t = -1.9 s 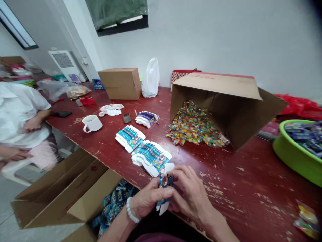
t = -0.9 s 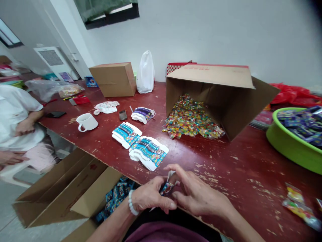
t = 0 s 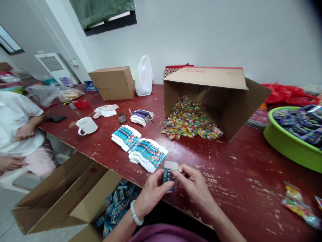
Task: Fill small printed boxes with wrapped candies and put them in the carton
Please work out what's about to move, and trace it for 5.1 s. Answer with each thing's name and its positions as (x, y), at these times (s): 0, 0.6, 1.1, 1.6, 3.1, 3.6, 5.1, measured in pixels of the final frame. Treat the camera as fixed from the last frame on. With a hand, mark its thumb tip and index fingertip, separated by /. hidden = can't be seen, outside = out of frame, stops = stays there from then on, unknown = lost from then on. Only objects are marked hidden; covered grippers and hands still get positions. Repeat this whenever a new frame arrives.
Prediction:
small blue printed box: (170, 177) (166, 182) (164, 190) (162, 193) (166, 188) (160, 190) (163, 185)
left hand: (176, 183)/(175, 178) (169, 181)/(165, 167) (165, 178)/(165, 174) (162, 170)/(173, 174) (167, 174)/(168, 168) (160, 183)/(158, 169) (162, 169)/(173, 171)
right hand: (171, 172)/(173, 179) (173, 173)/(170, 168) (167, 173)/(168, 172) (169, 180)/(170, 186) (172, 150)/(170, 150) (181, 140)/(178, 140) (169, 175)/(165, 175)

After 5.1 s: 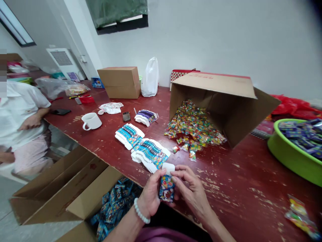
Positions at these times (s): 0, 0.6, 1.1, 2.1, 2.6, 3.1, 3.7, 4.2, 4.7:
small blue printed box: (167, 186) (165, 189) (165, 192) (144, 194) hidden hidden hidden hidden hidden
small blue printed box: hidden hidden hidden hidden (154, 155) (156, 191) (160, 194) (161, 193) (161, 188)
left hand: (167, 170)/(177, 173) (165, 172)/(173, 175) (165, 172)/(175, 173) (144, 175)/(149, 171) (122, 176)/(123, 170) (156, 184)/(167, 182) (163, 197)/(176, 197) (171, 209)/(175, 199) (172, 187)/(174, 190)
right hand: (174, 177)/(170, 176) (171, 176)/(170, 172) (167, 181)/(167, 182) (142, 215)/(146, 172) (159, 159)/(165, 153) (165, 169)/(165, 171) (168, 186)/(164, 180) (173, 200)/(169, 195) (168, 177)/(165, 182)

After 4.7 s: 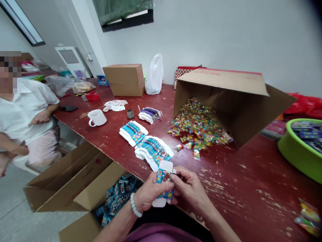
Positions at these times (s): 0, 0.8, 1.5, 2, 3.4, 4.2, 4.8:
small blue printed box: (165, 184) (169, 184) (168, 188) (169, 188) (162, 185) (174, 195) (167, 191)
red-orange wrapped candy: (179, 147) (179, 147) (179, 147) (179, 147) (178, 149) (181, 173) (177, 174)
left hand: (176, 183)/(177, 187) (171, 179)/(169, 170) (167, 171)/(172, 172) (166, 167)/(178, 168) (169, 184)/(165, 168) (179, 201)/(181, 183) (175, 196)/(176, 179)
right hand: (172, 173)/(169, 178) (174, 170)/(173, 173) (174, 173)/(174, 176) (171, 173)/(173, 175) (180, 151)/(177, 147) (183, 168)/(182, 170) (181, 169)/(182, 173)

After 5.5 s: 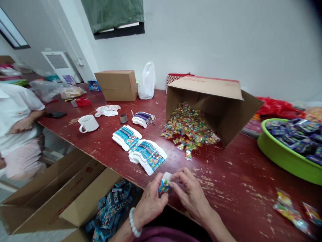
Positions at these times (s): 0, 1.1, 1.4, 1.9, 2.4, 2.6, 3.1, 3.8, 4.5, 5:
small blue printed box: (164, 186) (158, 191) (159, 194) (159, 194) (139, 195) hidden hidden hidden hidden hidden
small blue printed box: hidden hidden hidden hidden hidden (152, 156) (156, 158) (159, 187) (164, 180) (167, 186)
left hand: (166, 194)/(168, 179) (157, 169)/(165, 169) (161, 174)/(168, 170) (162, 173)/(169, 171) (139, 175)/(143, 171) (121, 181)/(119, 176) (144, 167)/(142, 159) (167, 202)/(172, 197) (168, 182)/(169, 178) (168, 183)/(164, 171)
right hand: (172, 183)/(170, 182) (165, 177)/(165, 180) (163, 182)/(163, 182) (162, 196)/(160, 183) (141, 211)/(142, 173) (159, 163)/(165, 151) (168, 155)/(169, 160) (171, 178)/(165, 171) (167, 175)/(163, 174) (171, 174)/(168, 172)

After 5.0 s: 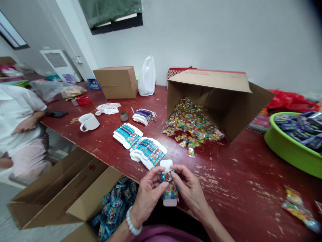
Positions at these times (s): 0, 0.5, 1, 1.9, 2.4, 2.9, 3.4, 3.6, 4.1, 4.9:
small blue printed box: (169, 185) (167, 192) (165, 192) (164, 184) (159, 182) (164, 180) (172, 193) (171, 193) (169, 191) (168, 187)
yellow wrapped candy: (191, 153) (191, 153) (191, 153) (192, 152) (191, 155) (179, 178) (177, 178) (176, 178) (173, 178) hidden
left hand: (170, 182)/(165, 170) (170, 181)/(162, 168) (163, 169)/(175, 172) (169, 175)/(168, 167) (161, 172)/(157, 165) (163, 179)/(156, 172) (178, 201)/(179, 186) (178, 200)/(181, 182) (176, 198)/(179, 179) (176, 194)/(177, 178)
right hand: (172, 173)/(170, 170) (173, 176)/(174, 179) (168, 177)/(169, 179) (187, 153)/(187, 152) (191, 155)/(192, 157) (185, 174)/(181, 175) (184, 186)/(178, 184) (179, 175)/(175, 175) (178, 181)/(172, 175) (174, 178)/(171, 181)

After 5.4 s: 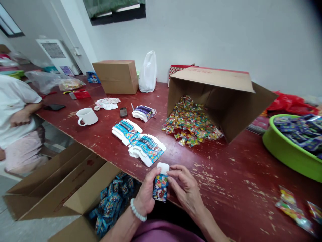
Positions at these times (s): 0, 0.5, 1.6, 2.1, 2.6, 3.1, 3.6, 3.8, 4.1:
small blue printed box: hidden hidden hidden (150, 149) (156, 152) (161, 185) (164, 180) (163, 180) (162, 184)
left hand: (161, 168)/(165, 169) (161, 165)/(171, 167) (160, 169)/(165, 165) (122, 174)/(124, 170) (136, 166)/(135, 158) (162, 183)/(173, 184) (170, 183)/(176, 177) (168, 180)/(175, 176) (163, 182)/(175, 184)
right hand: (171, 178)/(167, 177) (168, 176)/(167, 180) (157, 201)/(159, 171) (153, 162)/(159, 147) (165, 148)/(166, 150) (170, 165)/(166, 163) (165, 175)/(170, 155) (168, 178)/(167, 165) (172, 174)/(173, 175)

